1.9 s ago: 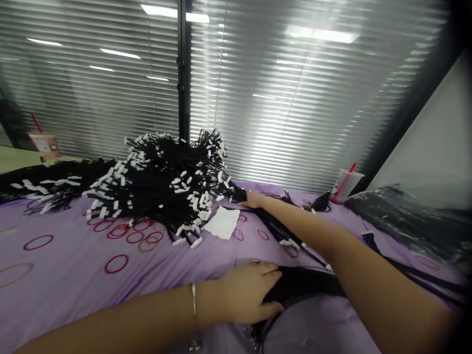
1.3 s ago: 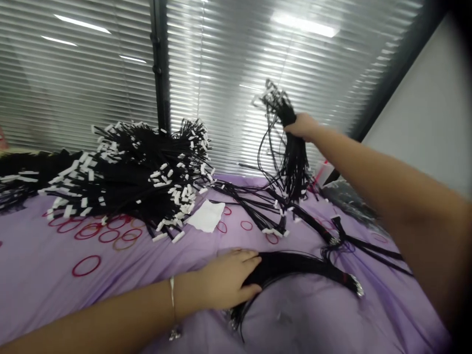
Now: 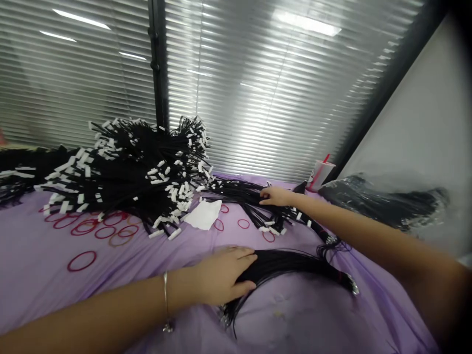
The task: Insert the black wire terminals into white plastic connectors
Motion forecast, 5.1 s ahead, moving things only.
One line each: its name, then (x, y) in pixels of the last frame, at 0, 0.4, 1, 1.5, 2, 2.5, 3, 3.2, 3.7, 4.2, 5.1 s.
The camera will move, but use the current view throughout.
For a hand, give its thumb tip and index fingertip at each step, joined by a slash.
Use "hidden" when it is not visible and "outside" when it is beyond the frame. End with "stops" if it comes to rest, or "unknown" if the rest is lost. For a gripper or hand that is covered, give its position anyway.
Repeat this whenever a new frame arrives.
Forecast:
white plastic connector with attached black wires: hidden hidden hidden (245, 180) (222, 218) (213, 226) (223, 241) (225, 246) (228, 250) (227, 242) (227, 227)
single black wire with metal terminal: hidden hidden hidden hidden hidden hidden (237, 250) (242, 241) (241, 245) (240, 238) (232, 248)
left hand: (255, 286)/(259, 256) (256, 284)/(260, 256) (256, 286)/(261, 257) (235, 214)/(239, 207) (227, 219)/(227, 225) (219, 228)/(221, 228) (227, 241)/(230, 244) (231, 246)/(235, 248) (235, 249)/(240, 250) (232, 242)/(235, 244) (232, 228)/(234, 229)
right hand: (261, 202)/(260, 198) (262, 190)/(261, 186) (257, 194)/(256, 190) (287, 175)/(281, 173) (280, 218)/(272, 201) (237, 273)/(235, 276) (241, 251)/(236, 252) (244, 246)/(242, 248) (244, 246)/(243, 251) (246, 244)/(242, 243) (238, 249)/(238, 254)

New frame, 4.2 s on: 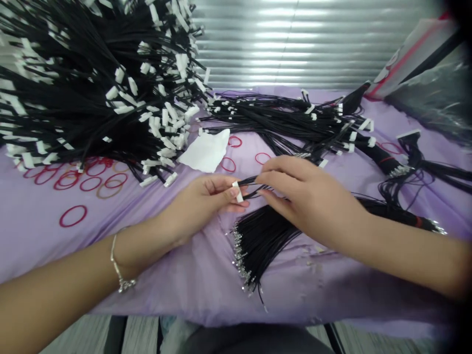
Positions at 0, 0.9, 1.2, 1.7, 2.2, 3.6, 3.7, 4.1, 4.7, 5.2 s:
white plastic connector with attached black wires: (237, 192) (236, 170) (238, 199) (237, 213) (237, 215) (238, 217) stops
single black wire with metal terminal: (257, 185) (245, 196) (256, 201) (257, 204) (256, 207) (255, 212) (255, 213) (257, 211) (255, 210) (248, 219)
left hand: (245, 191)/(248, 193) (244, 170)/(247, 172) (247, 198)/(252, 201) (246, 214)/(251, 217) (247, 215)/(254, 215) (246, 218)/(254, 223) (246, 220)/(255, 223) (244, 220)/(257, 225) (244, 218)/(254, 223) (244, 221)/(258, 226)
right hand: (267, 193)/(260, 191) (253, 198)/(254, 204) (261, 202)/(258, 211) (264, 210)/(265, 220) (264, 210)/(264, 221) (262, 214)/(262, 223) (262, 215)/(261, 223) (264, 213)/(262, 223) (261, 213)/(259, 219) (252, 219)/(253, 228)

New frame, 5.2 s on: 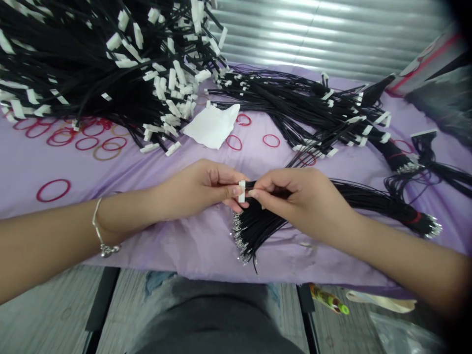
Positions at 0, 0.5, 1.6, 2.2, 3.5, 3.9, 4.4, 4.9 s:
white plastic connector with attached black wires: (242, 191) (241, 191) (238, 171) (239, 176) (240, 180) stops
single black wire with metal terminal: hidden hidden (256, 191) (265, 181) (264, 183) (264, 181) (262, 185) (262, 184)
left hand: (247, 193)/(262, 198) (247, 193)/(261, 199) (243, 170)/(246, 173) (249, 176)/(255, 178) (253, 182)/(254, 188) stops
right hand: (256, 193)/(255, 203) (254, 188)/(253, 195) (266, 195)/(256, 197) (268, 183)/(274, 195) (274, 187)/(277, 196) (269, 182)/(275, 194) (272, 190)/(272, 197) (268, 187)/(270, 197)

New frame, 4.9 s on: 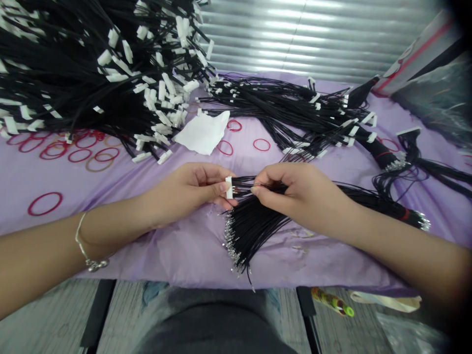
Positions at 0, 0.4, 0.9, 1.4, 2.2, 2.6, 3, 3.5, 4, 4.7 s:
single black wire with metal terminal: (251, 189) (249, 186) (248, 183) (242, 191) (240, 188) (238, 191) (240, 190) (239, 189) (243, 178) (244, 181)
right hand: (257, 191)/(259, 201) (254, 188)/(258, 199) (251, 187)/(256, 196) (245, 194)/(248, 201) (242, 192)/(243, 199) (242, 195)/(241, 204) (245, 196)/(246, 199) (243, 193)/(241, 199) (246, 183)/(246, 188) (250, 185)/(245, 188)

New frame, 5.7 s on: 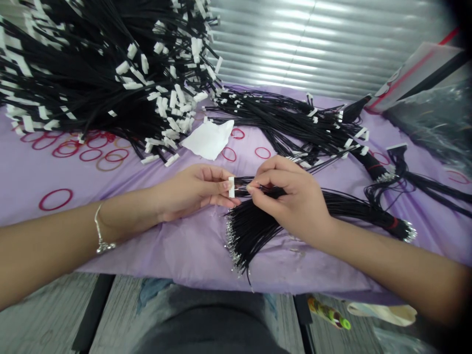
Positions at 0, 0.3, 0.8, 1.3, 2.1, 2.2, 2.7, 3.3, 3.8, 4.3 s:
single black wire with metal terminal: (247, 187) (244, 188) (255, 184) (259, 175) (247, 181) (247, 181) (244, 184) (249, 183) (262, 168) (251, 186)
left hand: (240, 188)/(244, 191) (239, 188)/(244, 190) (238, 184)/(239, 187) (241, 187)/(246, 188) (240, 188)/(245, 189) (240, 188)/(244, 188) (240, 187)/(243, 188) (235, 180)/(239, 182) (240, 185)/(246, 187) (240, 187)/(247, 190)
right hand: (252, 188)/(249, 191) (248, 190)/(246, 193) (259, 192)/(256, 188) (264, 180)/(263, 184) (250, 184)/(250, 187) (251, 184)/(250, 186) (250, 186)/(247, 188) (257, 189)/(250, 193) (265, 174)/(263, 179) (255, 188)/(257, 194)

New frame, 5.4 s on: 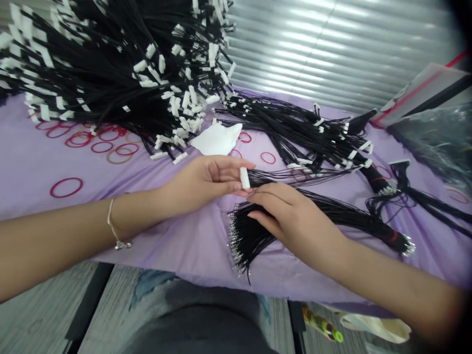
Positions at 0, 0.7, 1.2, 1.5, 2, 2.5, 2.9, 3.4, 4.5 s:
white plastic connector with attached black wires: (245, 178) (241, 178) (239, 197) (240, 199) (241, 199) (242, 197) (238, 192) (239, 196) (236, 185)
single black wire with metal terminal: hidden (251, 209) (256, 199) (250, 197) (249, 196) (249, 195) (255, 195) (253, 195) hidden
left hand: (244, 186)/(257, 169) (244, 185)/(245, 188) (250, 201)/(251, 201) (249, 203)/(253, 205) (245, 205)/(253, 206) (246, 201)/(251, 204) (242, 194)/(249, 198) (244, 198)/(253, 202) (242, 187)/(242, 190)
right hand: (254, 213)/(248, 205) (258, 210)/(256, 215) (262, 201)/(260, 210) (255, 197)/(256, 207) (253, 199)/(252, 205) (251, 198)/(251, 199) (266, 194)/(260, 193) (258, 194)/(258, 197) (250, 213)/(247, 211)

